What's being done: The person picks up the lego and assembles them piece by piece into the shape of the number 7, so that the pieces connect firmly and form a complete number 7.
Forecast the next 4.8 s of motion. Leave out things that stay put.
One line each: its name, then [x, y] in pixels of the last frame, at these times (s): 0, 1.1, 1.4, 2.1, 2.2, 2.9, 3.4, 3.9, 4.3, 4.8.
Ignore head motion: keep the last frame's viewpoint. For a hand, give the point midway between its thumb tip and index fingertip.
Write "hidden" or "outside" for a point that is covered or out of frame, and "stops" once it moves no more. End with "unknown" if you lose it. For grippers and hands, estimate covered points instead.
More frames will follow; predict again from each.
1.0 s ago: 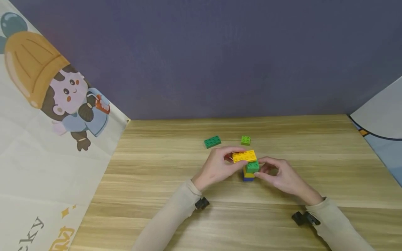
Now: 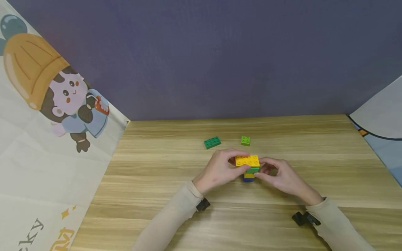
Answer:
left hand: [252, 163] [254, 165] [254, 165] [253, 165] [253, 165] [253, 165] [253, 165] [241, 165] [231, 159] [228, 157]

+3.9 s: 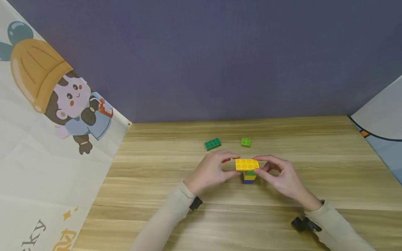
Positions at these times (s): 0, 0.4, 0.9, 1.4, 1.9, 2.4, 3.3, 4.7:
left hand: [242, 166] [232, 160] stops

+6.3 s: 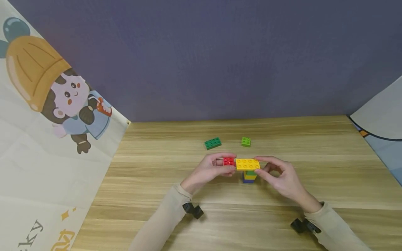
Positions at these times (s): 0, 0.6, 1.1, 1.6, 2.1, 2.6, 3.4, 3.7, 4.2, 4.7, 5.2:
right hand: [258, 167] [257, 167] [259, 167] [259, 167] [259, 167] [258, 168] [259, 163] [259, 161] [255, 158] [249, 154] [242, 148]

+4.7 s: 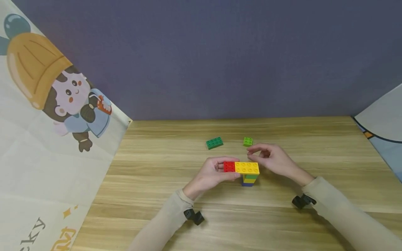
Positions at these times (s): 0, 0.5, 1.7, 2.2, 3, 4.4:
right hand: [251, 155] [245, 149] [232, 143] [227, 140] [221, 140] [221, 142]

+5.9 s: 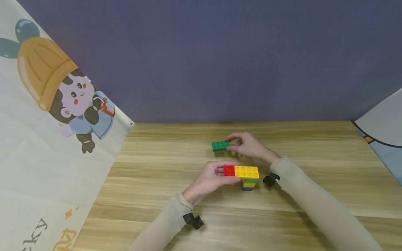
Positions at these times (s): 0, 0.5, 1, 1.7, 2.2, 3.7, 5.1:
long dark green lego brick: [220, 146] [226, 144] [231, 144] [233, 146] [235, 146] [243, 154] [238, 167]
right hand: [228, 145] [234, 144] [239, 145] [242, 147] [244, 147] [254, 157] [247, 169]

